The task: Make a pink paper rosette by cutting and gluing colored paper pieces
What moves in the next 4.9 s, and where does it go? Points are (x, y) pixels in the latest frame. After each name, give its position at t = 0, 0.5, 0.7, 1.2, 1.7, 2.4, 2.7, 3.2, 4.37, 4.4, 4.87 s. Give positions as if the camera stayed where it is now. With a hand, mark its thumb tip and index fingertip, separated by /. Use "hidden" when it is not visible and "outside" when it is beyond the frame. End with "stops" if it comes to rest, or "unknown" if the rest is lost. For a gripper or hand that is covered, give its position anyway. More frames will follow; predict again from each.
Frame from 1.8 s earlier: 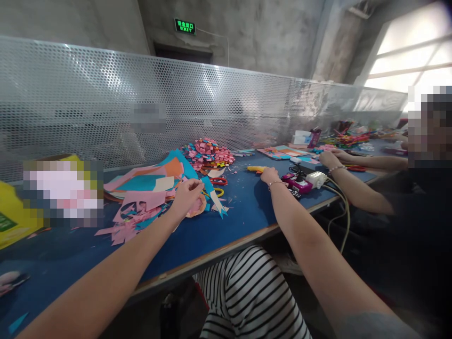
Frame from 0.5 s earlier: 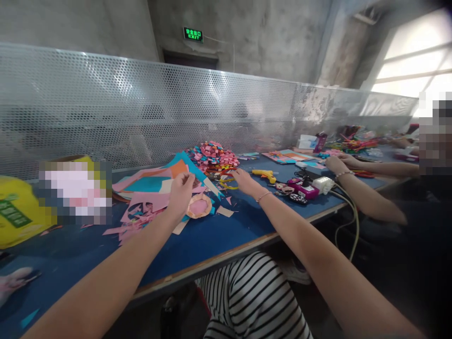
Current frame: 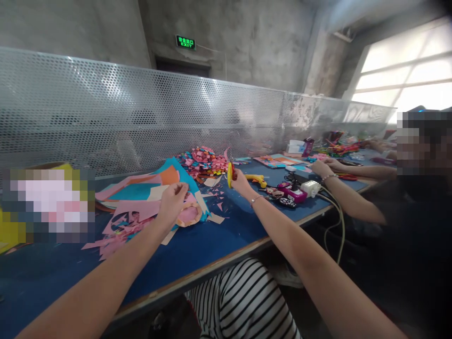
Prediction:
yellow-handled scissors: (230, 171) (225, 185) (225, 179) (219, 186) (218, 185) (223, 192) (220, 193) (222, 194) (225, 183) (226, 184) (223, 197)
blue and cream paper ribbon tail: (202, 203) (204, 208) (204, 210) (206, 212) (205, 209) (195, 197) (195, 198) (196, 202) (195, 200) (196, 200) (198, 202)
left hand: (189, 185)/(189, 190) (197, 187)/(194, 193) (201, 192)/(199, 197) (203, 195)/(202, 198) (204, 195)/(202, 200) (190, 187)/(190, 192) (190, 187)/(190, 191) (194, 190)/(197, 190) (192, 186)/(192, 190) stops
right hand: (230, 181)/(228, 171) (214, 185)/(220, 184) (212, 184)/(218, 181) (208, 193)/(215, 187) (206, 193)/(214, 185) (218, 193)/(223, 183) (216, 198)/(221, 187) (215, 198)/(220, 188) (223, 187)/(232, 190) (224, 187)/(233, 190) (227, 185)/(233, 190)

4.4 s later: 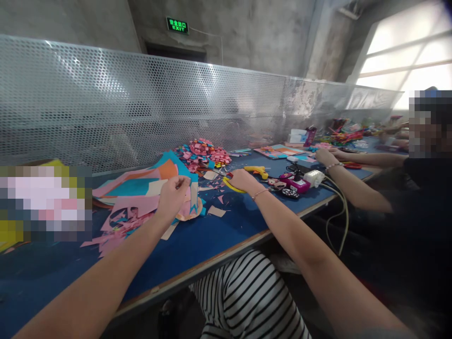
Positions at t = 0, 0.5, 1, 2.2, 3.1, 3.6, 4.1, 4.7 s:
yellow hot glue gun: (257, 170) (257, 170) (254, 169) (229, 166) (226, 166) (227, 166) (236, 159) (251, 173)
yellow-handled scissors: (225, 177) (223, 190) (223, 195) stops
left hand: (189, 179)/(190, 184) (192, 180)/(190, 184) (191, 189)/(194, 187) (205, 190)/(199, 189) (204, 191)/(198, 190) (204, 189)/(198, 190) stops
right hand: (224, 180)/(233, 182) (226, 178)/(233, 183) (259, 174)/(260, 172) (229, 168)/(230, 167) (231, 169)/(228, 167) (231, 168)/(228, 165) (234, 170)/(241, 159) (213, 186)/(207, 187)

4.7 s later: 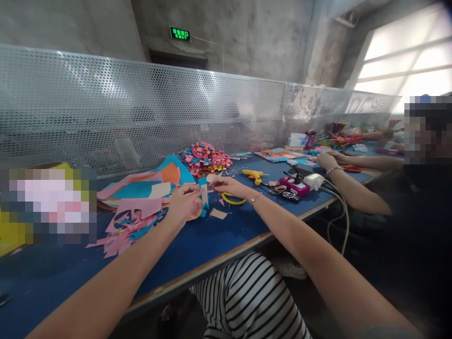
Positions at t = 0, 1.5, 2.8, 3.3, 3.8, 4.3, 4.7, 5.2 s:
blue and cream paper ribbon tail: (205, 196) (215, 179) (208, 193) (207, 193) (208, 193) (207, 195) stops
pink and cream paper rosette: (195, 209) (192, 196) (183, 176) (183, 177) stops
left hand: (204, 189)/(199, 191) (192, 190)/(184, 191) (182, 176)/(170, 180) stops
right hand: (215, 189)/(210, 189) (213, 176)/(215, 178) (199, 188)/(196, 171) (203, 192)/(195, 172) (195, 188)/(197, 177) (195, 190)/(194, 184) stops

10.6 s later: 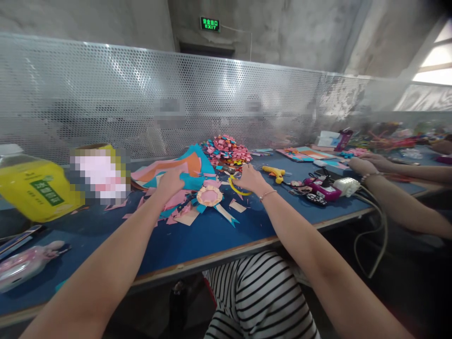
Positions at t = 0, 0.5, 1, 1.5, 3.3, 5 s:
yellow-handled scissors: (232, 180) (223, 185) (224, 180) (225, 179) (248, 159) (242, 163)
blue paper sheet: (154, 182) (154, 182) (154, 182) (154, 182) (154, 182) (183, 156)
left hand: (181, 180)/(186, 172) (206, 181)/(213, 176) (189, 164)/(192, 163) (199, 167)/(198, 168) (209, 173)/(206, 168) (175, 149)/(181, 148)
right hand: (231, 180)/(241, 171) (222, 182)/(230, 170) (226, 180)/(232, 169) (224, 182)/(225, 177) (242, 153)/(245, 157) (237, 159)/(239, 163)

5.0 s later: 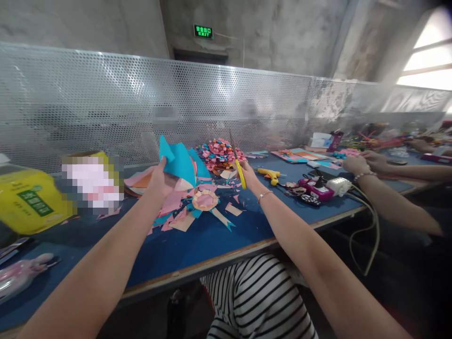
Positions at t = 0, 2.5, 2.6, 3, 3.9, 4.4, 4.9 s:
yellow-handled scissors: (238, 167) (230, 177) (230, 178) stops
blue paper sheet: (177, 162) hidden hidden (178, 154) stops
right hand: (233, 163)/(234, 166) (223, 180)/(232, 176) stops

